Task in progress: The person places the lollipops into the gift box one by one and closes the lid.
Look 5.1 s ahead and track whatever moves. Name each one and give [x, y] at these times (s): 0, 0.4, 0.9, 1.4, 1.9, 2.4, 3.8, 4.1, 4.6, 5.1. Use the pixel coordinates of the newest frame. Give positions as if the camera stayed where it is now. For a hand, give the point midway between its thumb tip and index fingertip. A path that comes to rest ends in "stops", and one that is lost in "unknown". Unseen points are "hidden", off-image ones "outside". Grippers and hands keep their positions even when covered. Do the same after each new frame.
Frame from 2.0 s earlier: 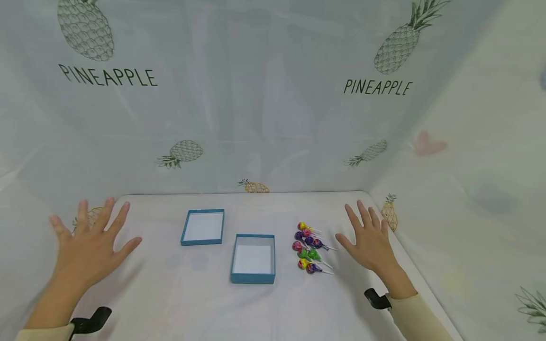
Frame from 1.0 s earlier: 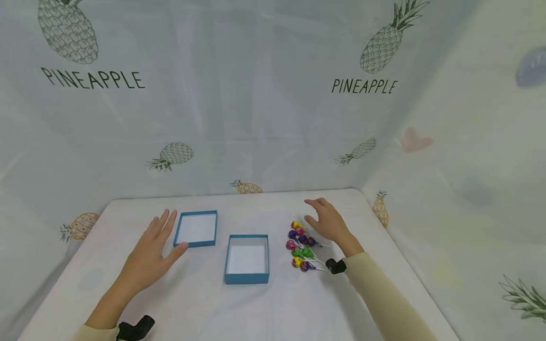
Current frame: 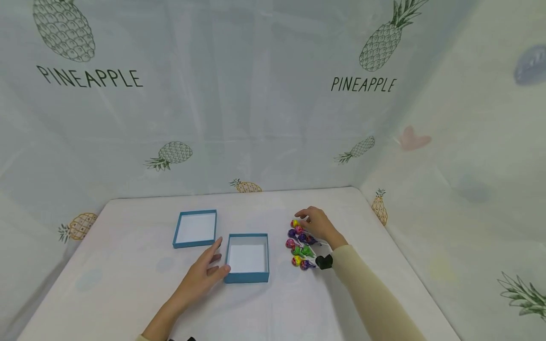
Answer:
yellow and red lollipop: [295, 224] [296, 223] [296, 222] [297, 222] [297, 215] [276, 215] [236, 245] stops
right hand: [299, 222] [298, 224] [298, 224] [298, 225] [299, 218] [277, 219] [236, 246] stops

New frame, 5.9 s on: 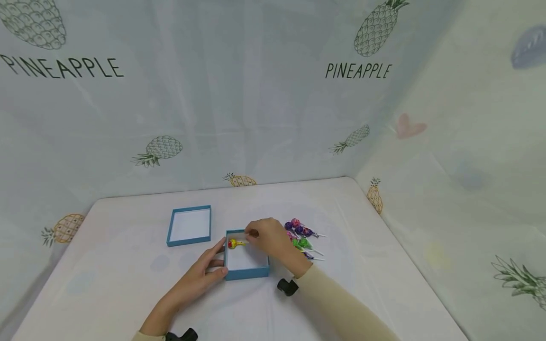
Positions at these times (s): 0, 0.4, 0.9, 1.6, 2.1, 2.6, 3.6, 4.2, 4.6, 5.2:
pink lollipop: [295, 223] [295, 223] [295, 223] [295, 221] [296, 218] [293, 215] [261, 218] [240, 230] [236, 240] [232, 247]
right hand: [246, 237] [284, 214] [297, 218] [295, 224] [297, 220] [293, 217] [259, 220] [238, 232] [233, 243] [229, 250]

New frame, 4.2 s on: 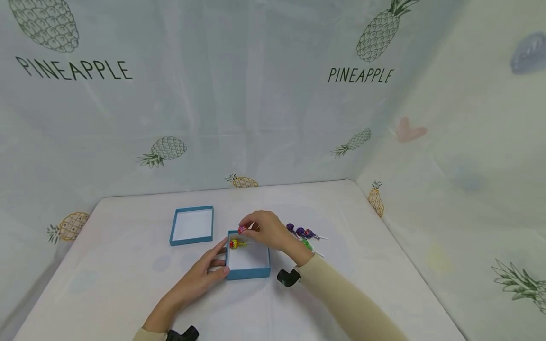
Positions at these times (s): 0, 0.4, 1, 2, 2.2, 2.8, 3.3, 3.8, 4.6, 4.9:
pink lollipop: [242, 230] [238, 240] [234, 247] [234, 252] stops
right hand: [240, 232] [236, 243] [232, 250] [229, 254] [230, 255] [273, 229] [311, 228] stops

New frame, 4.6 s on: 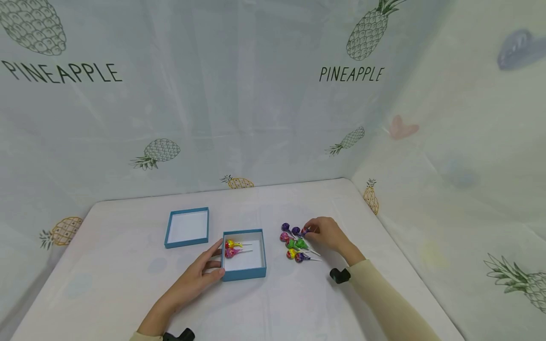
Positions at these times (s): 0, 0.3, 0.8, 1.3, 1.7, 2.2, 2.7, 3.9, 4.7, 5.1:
purple and pink lollipop: [305, 230] [305, 226] [291, 221] [263, 226] [244, 233] [233, 248] [228, 258] stops
right hand: [308, 235] [307, 231] [292, 226] [262, 231] [241, 238] [231, 253] [227, 261] [233, 255] [299, 228] [299, 234]

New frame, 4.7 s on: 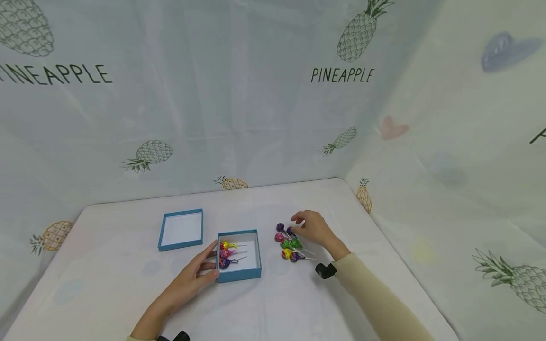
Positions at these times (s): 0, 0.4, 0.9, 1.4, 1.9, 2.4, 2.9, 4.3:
dark purple lollipop: [290, 231] [290, 231] [291, 230] [291, 228] [275, 223] [245, 234] [230, 248] [223, 267]
right hand: [293, 228] [293, 234] [292, 234] [292, 232] [275, 228] [243, 239] [227, 253] [223, 272]

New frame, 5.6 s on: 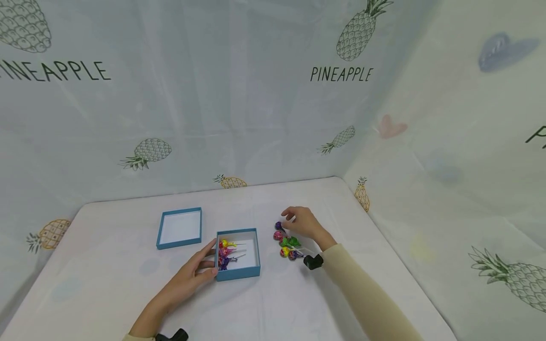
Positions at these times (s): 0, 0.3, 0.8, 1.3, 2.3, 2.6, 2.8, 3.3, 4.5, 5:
dark purple lollipop: [278, 225] [278, 225] [278, 225] [278, 225] [256, 218] [244, 222] [236, 228] [230, 241] [231, 247] [231, 247]
right hand: [283, 223] [281, 227] [279, 228] [279, 227] [256, 222] [242, 226] [235, 231] [227, 245] [230, 242] [271, 222]

